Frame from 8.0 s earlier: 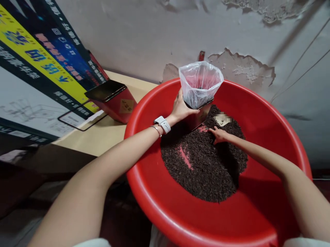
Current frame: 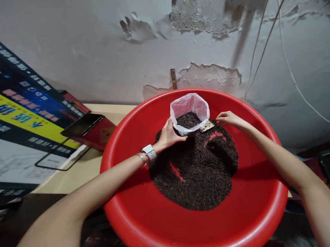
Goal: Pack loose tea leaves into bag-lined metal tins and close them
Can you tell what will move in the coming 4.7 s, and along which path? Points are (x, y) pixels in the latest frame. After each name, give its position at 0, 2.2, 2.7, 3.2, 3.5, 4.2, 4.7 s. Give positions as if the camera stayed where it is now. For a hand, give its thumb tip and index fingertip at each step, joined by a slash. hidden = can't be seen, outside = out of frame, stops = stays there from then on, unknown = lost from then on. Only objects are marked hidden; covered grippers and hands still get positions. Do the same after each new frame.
translucent plastic bag: (189, 113) (181, 114) (188, 124) (189, 122) (191, 121) (192, 123) (192, 124)
black tin lid with gold inside: (207, 126) (207, 126) (207, 126) (207, 126) (207, 126) (203, 123) (215, 111)
left hand: (187, 136)/(181, 122) (193, 126)/(193, 115) unknown
right hand: (219, 119)/(217, 120) (181, 113)/(180, 110) (184, 117)/(174, 115) (188, 116)/(186, 121) (200, 104)/(199, 110) (206, 122)/(205, 120) (212, 107)/(213, 109)

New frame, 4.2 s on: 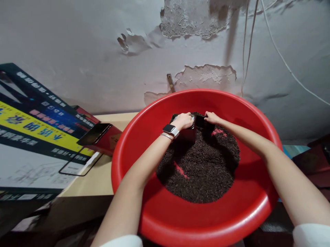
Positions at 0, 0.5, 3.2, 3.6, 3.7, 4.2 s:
red metal tea tin: (186, 134) (185, 135) hidden outside outside outside
black tin lid with gold inside: (202, 121) (212, 109) hidden outside outside outside
right hand: (206, 120)/(204, 119) (209, 105)/(210, 107) unknown

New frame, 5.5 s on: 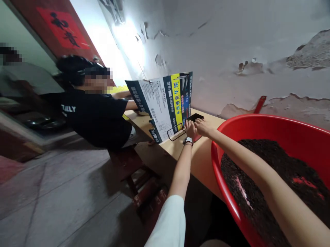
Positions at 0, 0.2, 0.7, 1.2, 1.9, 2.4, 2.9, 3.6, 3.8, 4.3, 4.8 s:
red metal tea tin: (196, 130) (196, 129) (272, 108) (300, 142) (259, 137) (288, 136) (312, 164) (294, 177) (293, 169) (287, 181) (326, 194)
black tin lid with gold inside: (196, 118) (196, 117) (287, 91) (329, 146) (322, 165) (325, 166) outside stops
translucent plastic bag: hidden hidden hidden hidden hidden hidden hidden hidden (283, 166) (288, 173) outside
left hand: (195, 126)/(196, 122) (193, 124)/(198, 123) (248, 105)/(257, 103) (277, 156)/(292, 125) (253, 145)/(276, 139) (272, 150)/(307, 159) (288, 177)/(307, 147) (280, 186)/(283, 161) (278, 180)/(279, 155) (270, 190)/(270, 163) (329, 160)/(309, 140)
right hand: (197, 127)/(194, 124) (203, 125)/(198, 119) (264, 108)/(264, 105) (305, 161)/(298, 151) (324, 161)/(329, 162) (293, 159)/(287, 158) unknown

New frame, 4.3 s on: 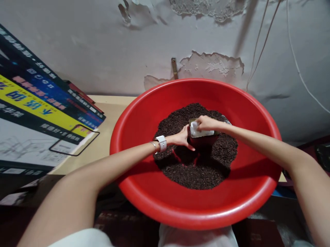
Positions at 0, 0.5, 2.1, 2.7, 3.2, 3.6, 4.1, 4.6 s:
translucent plastic bag: (200, 129) (216, 102) outside (223, 86) (205, 115) (202, 122) (210, 120) (213, 122)
left hand: (192, 149)/(193, 126) (208, 109)/(201, 96) (181, 6)/outside unknown
right hand: (199, 130)/(197, 130) (229, 85)/(226, 79) (244, 24)/(235, 16) (243, 57)/(253, 67) (206, 117)/(203, 116) (216, 119)/(212, 118) (221, 107)/(214, 101) (225, 100)/(205, 94)

